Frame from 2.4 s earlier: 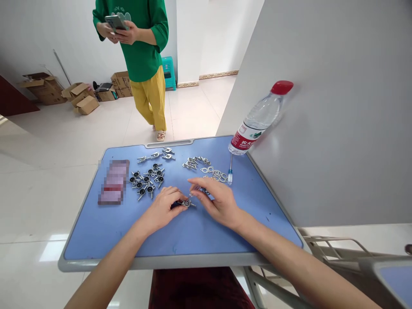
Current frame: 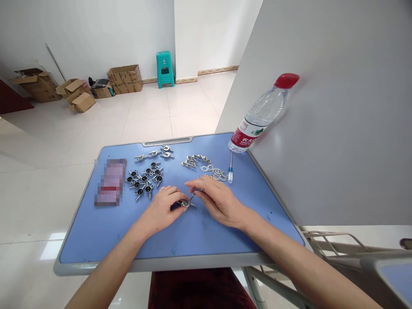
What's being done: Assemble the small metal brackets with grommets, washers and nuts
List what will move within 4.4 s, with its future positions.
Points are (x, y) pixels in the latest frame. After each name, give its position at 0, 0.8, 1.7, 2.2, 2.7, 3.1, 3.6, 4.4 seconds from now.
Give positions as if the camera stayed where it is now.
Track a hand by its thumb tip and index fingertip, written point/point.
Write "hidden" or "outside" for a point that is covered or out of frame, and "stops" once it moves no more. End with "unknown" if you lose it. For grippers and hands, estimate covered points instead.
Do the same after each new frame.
right hand: (198, 192)/(185, 188) (191, 192)/(181, 185) (194, 189)/(179, 180) (195, 189)/(180, 181) (195, 186)/(187, 179) (196, 192)/(184, 183) (194, 190)/(191, 186) (197, 191)/(188, 181)

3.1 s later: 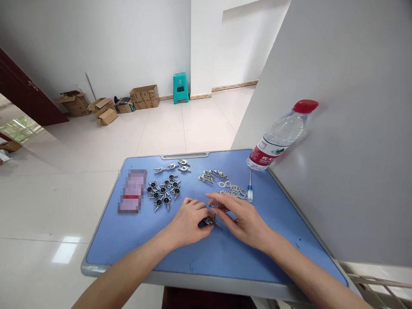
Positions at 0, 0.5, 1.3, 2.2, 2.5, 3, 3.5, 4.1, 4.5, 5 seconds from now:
right hand: (217, 207)/(205, 197) (215, 205)/(211, 201) (217, 206)/(209, 196) (221, 205)/(211, 201) (220, 204)/(217, 203) (221, 204)/(214, 202) (220, 203)/(218, 206) (219, 205)/(213, 201) (218, 204)/(215, 204) (218, 210)/(213, 207)

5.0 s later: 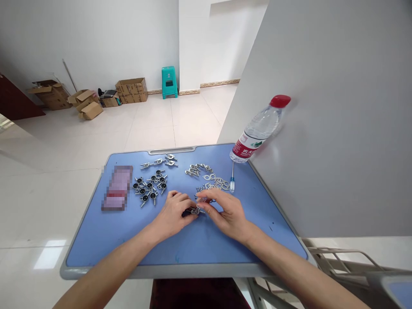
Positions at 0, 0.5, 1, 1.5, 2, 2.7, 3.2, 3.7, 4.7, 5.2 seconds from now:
metal bracket assembly with black grommet: (194, 210) (194, 211) (194, 211) (194, 210) (195, 211) (194, 211) (193, 211) (193, 212) (192, 213) (148, 168)
thin metal hex key: hidden hidden hidden hidden hidden (200, 205) (200, 206) (201, 206) (199, 207) (207, 197)
left hand: (196, 212)/(196, 213) (196, 212)/(195, 213) (197, 212)/(195, 214) (196, 213)/(196, 213) (196, 212)/(195, 213) (196, 212)/(196, 212) (193, 213)/(198, 212) (193, 214)/(198, 212) (191, 214)/(196, 213) (150, 171)/(152, 169)
right hand: (201, 202)/(196, 200) (199, 203)/(194, 202) (198, 201)/(194, 204) (200, 205)/(188, 200) (197, 200)/(195, 204) (202, 196)/(203, 199) (205, 196)/(204, 198) (205, 196)/(204, 199) (201, 197)/(202, 200) (213, 191)/(214, 195)

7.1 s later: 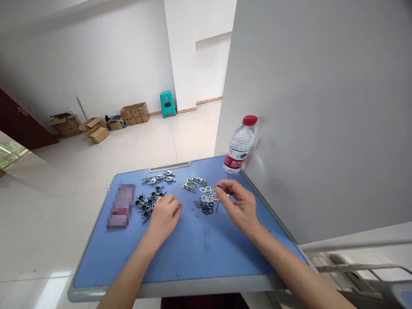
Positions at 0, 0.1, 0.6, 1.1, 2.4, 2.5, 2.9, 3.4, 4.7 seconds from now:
metal bracket with black grommet: hidden hidden (166, 206) (171, 216) (180, 222) stops
silver forked bracket plate: hidden hidden hidden hidden hidden hidden (199, 187) (183, 222) (185, 221)
left hand: (178, 205)/(182, 208) (167, 200)/(168, 201) (168, 207)/(168, 205) (163, 217)/(176, 213) (177, 226)/(180, 224) (177, 226)/(179, 224) (176, 226)/(179, 224) (178, 223)/(179, 223) (183, 220)/(184, 221)
right hand: (217, 189)/(216, 192) (217, 188)/(216, 191) (200, 204)/(200, 208) (197, 217)/(193, 218) (198, 189)/(198, 190) (196, 190)/(197, 190) (201, 188)/(199, 191) (193, 221)/(194, 229) (190, 218)/(193, 225)

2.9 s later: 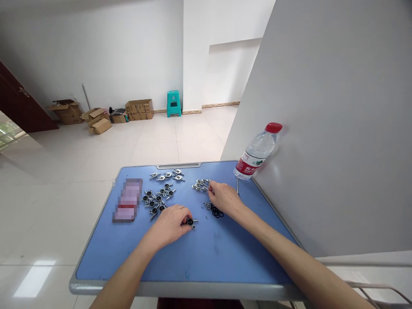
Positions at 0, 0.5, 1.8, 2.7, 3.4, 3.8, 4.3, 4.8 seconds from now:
silver forked bracket plate: (210, 189) (194, 222) (195, 221) stops
left hand: (186, 225)/(190, 224) (188, 223)/(190, 223) (193, 220)/(194, 222) (190, 221)/(192, 222) stops
right hand: (213, 190)/(210, 193) (204, 223)/(206, 231) (201, 219)/(204, 226) (208, 213)/(205, 215) (229, 196)/(228, 201) (232, 199)/(228, 203) (229, 201)/(224, 201) (230, 205)/(226, 209)

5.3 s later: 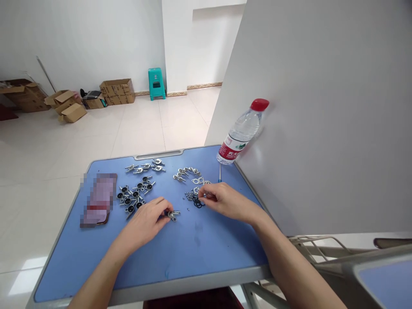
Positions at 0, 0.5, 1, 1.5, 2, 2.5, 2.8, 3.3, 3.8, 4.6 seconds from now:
flat silver washer: (200, 197) (181, 215) (174, 215) stops
left hand: (167, 216)/(172, 217) (169, 218)/(175, 220) (171, 218)/(173, 220) (174, 221)/(175, 218) (173, 218)/(177, 219) (173, 218)/(176, 220) (174, 219)/(176, 219) (172, 219)/(176, 219) (173, 219)/(176, 216) (164, 210)/(172, 210)
right hand: (204, 199)/(202, 204) (187, 215)/(184, 221) (181, 214)/(179, 217) (195, 193)/(196, 199) (193, 211)/(190, 218) (191, 215)/(189, 221) (194, 209)/(192, 216) (193, 211)/(188, 217) (203, 191)/(199, 193) (224, 178)/(219, 181)

